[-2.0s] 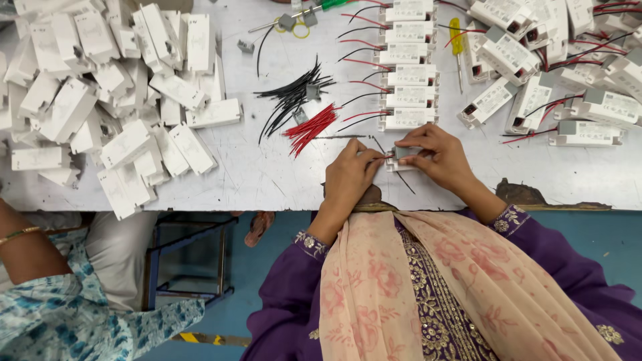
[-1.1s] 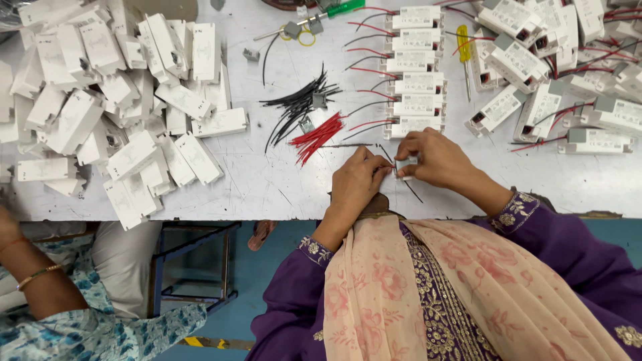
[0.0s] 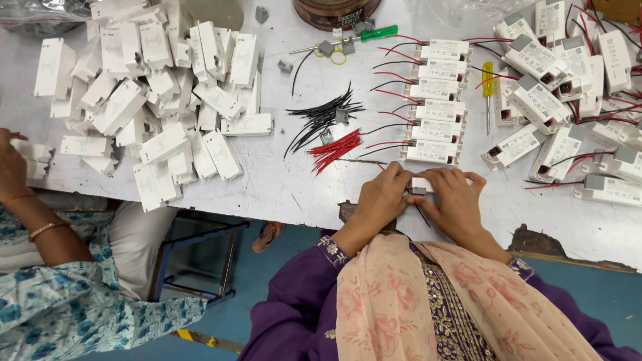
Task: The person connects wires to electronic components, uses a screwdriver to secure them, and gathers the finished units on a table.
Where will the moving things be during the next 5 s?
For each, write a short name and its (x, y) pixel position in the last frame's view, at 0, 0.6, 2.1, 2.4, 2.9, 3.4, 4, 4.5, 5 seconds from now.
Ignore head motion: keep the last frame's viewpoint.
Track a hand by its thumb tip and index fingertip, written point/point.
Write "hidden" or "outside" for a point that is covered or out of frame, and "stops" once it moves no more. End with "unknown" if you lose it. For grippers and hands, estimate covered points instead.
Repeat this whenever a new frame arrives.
white LED driver with red and black wires: (432, 152) (432, 152) (432, 152) (432, 152) (432, 152) (432, 152) (433, 161) (436, 183) (430, 182)
white LED driver with red and black wires: (436, 131) (436, 131) (436, 131) (436, 131) (436, 131) (436, 131) (438, 139) (466, 160) (466, 160)
handful of grey plastic caps: hidden hidden (403, 183) (415, 180) (414, 193) (408, 178) hidden hidden hidden
small grey terminal cap: hidden hidden hidden hidden (436, 182) (436, 178) (433, 140) (427, 175) (418, 175)
left hand: (418, 198)/(412, 178) (413, 191)/(414, 173) (402, 173)/(412, 162) (402, 159)/(425, 156) (414, 174)/(429, 171) (428, 179)/(428, 170) (407, 158)/(405, 153) (407, 178)/(405, 173) (406, 178)/(407, 168)
right hand: (410, 197)/(420, 174) (409, 183)/(421, 175) (578, 77)/(604, 57) (439, 179)/(442, 158) (443, 183)/(444, 173) (443, 183)/(443, 171) (436, 145)/(434, 131) (431, 181)/(425, 164) (419, 181)/(414, 165)

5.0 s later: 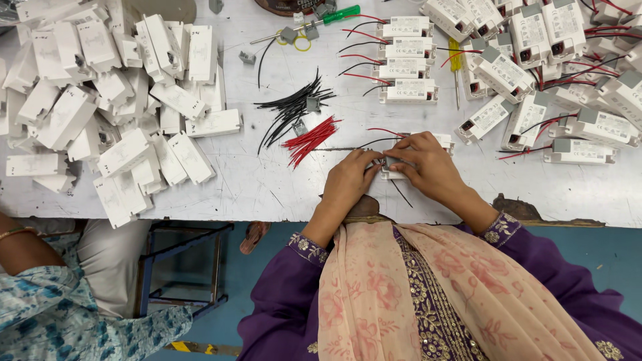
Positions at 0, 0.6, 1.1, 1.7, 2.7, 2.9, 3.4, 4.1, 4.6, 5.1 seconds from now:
white LED driver with red and black wires: (403, 168) (398, 169) (398, 170) (402, 177) (401, 167) (399, 167) (401, 167) (405, 164) (405, 166) (457, 147)
handful of grey plastic caps: hidden hidden hidden (374, 174) (380, 169) (380, 169) (381, 163) (366, 164) (364, 167) (360, 166)
small grey terminal cap: (391, 162) (389, 163) (389, 169) (390, 176) hidden hidden hidden hidden hidden hidden
left hand: (379, 166)/(379, 156) (380, 164)/(379, 156) (382, 170)/(378, 163) (393, 187)/(384, 163) (393, 173)/(386, 158) (391, 174)/(385, 158) (394, 170)/(386, 158) (382, 169)/(380, 164) stops
right hand: (392, 168)/(386, 153) (391, 171)/(384, 156) (389, 182)/(390, 165) (392, 175)/(395, 157) (390, 173)/(394, 154) (389, 173)/(394, 154) (389, 167)/(394, 153) (393, 172)/(392, 153) (386, 172)/(390, 157) (451, 160)/(457, 137)

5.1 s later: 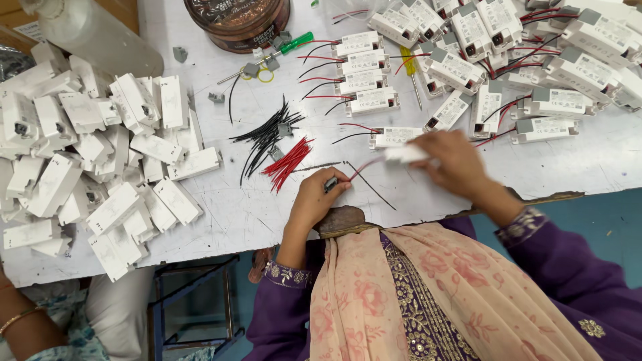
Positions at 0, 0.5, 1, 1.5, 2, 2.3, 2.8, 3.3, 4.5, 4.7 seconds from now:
white LED driver with red and black wires: (406, 153) (551, 3) (533, 24) stops
white LED driver with red and black wires: (398, 136) (398, 136) (398, 136) (398, 136) (398, 136) (398, 136) (390, 143) (384, 168) (373, 172) (372, 173)
handful of grey plastic caps: (330, 183) (325, 176) (338, 184) (351, 191) (350, 184) (350, 179) hidden hidden hidden hidden
small grey terminal cap: hidden hidden hidden hidden (368, 164) (371, 152) (391, 119) (384, 138) hidden hidden
left hand: (348, 185)/(344, 181) (343, 168)/(344, 171) (335, 171)/(343, 160) (348, 168)/(362, 161) (362, 163)/(364, 161) (357, 149)/(365, 148) (370, 131)/(367, 128) (361, 174)/(357, 170) stops
right hand: (414, 164)/(414, 142) (557, 17)/outside (482, 90)/(492, 66) (364, 183)/(358, 171) (375, 170)/(367, 152) (383, 158)/(372, 139) (398, 116)/(389, 108) (387, 146)/(379, 132) (367, 182)/(366, 166) (368, 184)/(368, 167)

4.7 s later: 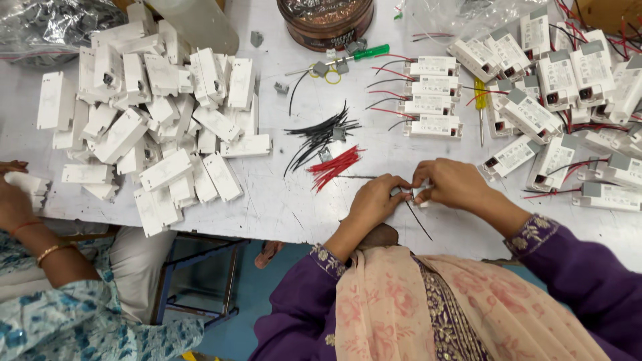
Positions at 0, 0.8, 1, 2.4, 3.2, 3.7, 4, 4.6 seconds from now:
white LED driver with red and black wires: (423, 196) (426, 182) (426, 181) (437, 188) (438, 188) (529, 92) (530, 34) (520, 38)
white LED driver with red and black wires: (428, 106) (428, 106) (428, 106) (428, 106) (428, 106) (428, 106) (428, 106) (413, 111)
white LED driver with red and black wires: (434, 86) (434, 86) (434, 86) (434, 86) (434, 86) (434, 86) (434, 86) (413, 91)
white LED driver with red and black wires: (433, 67) (433, 67) (433, 67) (433, 67) (433, 67) (433, 67) (433, 67) (414, 71)
left hand: (409, 195)/(407, 186) (388, 171)/(395, 173) (410, 196)/(403, 171) (430, 193)/(422, 181) (424, 199)/(411, 184) (385, 150)/(392, 160) (393, 194)/(392, 197) (401, 202)/(395, 202)
right hand: (416, 204)/(419, 188) (415, 189)/(417, 168) (417, 188)/(417, 167) (424, 188)/(434, 178) (412, 199)/(421, 180) (500, 119)/(514, 83) (511, 49)/(528, 18) (402, 88)/(416, 56)

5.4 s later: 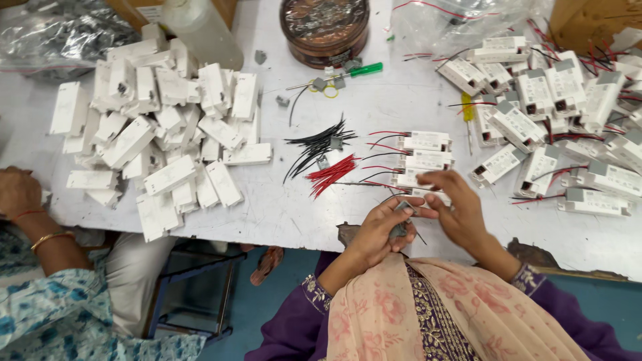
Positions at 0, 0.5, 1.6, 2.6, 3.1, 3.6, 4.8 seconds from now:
white LED driver with red and black wires: (426, 197) (426, 197) (420, 197) (402, 194) (403, 196) (402, 195) (421, 199)
small grey terminal cap: (403, 208) (408, 179) (415, 190) (394, 189) hidden hidden (419, 177)
left hand: (406, 209)/(416, 204) (405, 183)/(403, 176) (395, 194)/(395, 189) (389, 194)/(389, 191) (389, 198)/(388, 194) (389, 198)/(388, 189) (160, 175)/(146, 156)
right hand: (429, 189)/(426, 172) (448, 175)/(436, 167) (416, 197)/(412, 181) (403, 200)/(397, 183) (400, 201)/(394, 186) (400, 200)/(392, 186) (425, 185)/(421, 169)

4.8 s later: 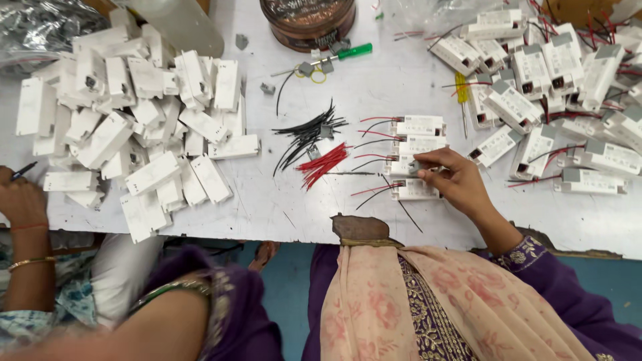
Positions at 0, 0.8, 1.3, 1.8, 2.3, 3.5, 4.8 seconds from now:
white LED driver with red and black wires: (416, 190) (404, 190) (403, 186) (388, 183) (391, 178) (394, 182) (506, 68)
small grey terminal cap: (414, 166) (397, 185) (397, 185) hidden hidden hidden hidden
left hand: (128, 181)/(109, 160) (70, 165)/(54, 150) (95, 185)/(85, 171) (358, 199)/(355, 188) (386, 198)/(375, 178) (386, 193)/(381, 175) (350, 174)/(360, 170)
right hand: (420, 175)/(416, 158) (398, 192)/(391, 177) (395, 193)/(393, 180) (385, 192)/(382, 179) (387, 187)/(386, 174) (383, 193)/(390, 173) (490, 82)/(515, 48)

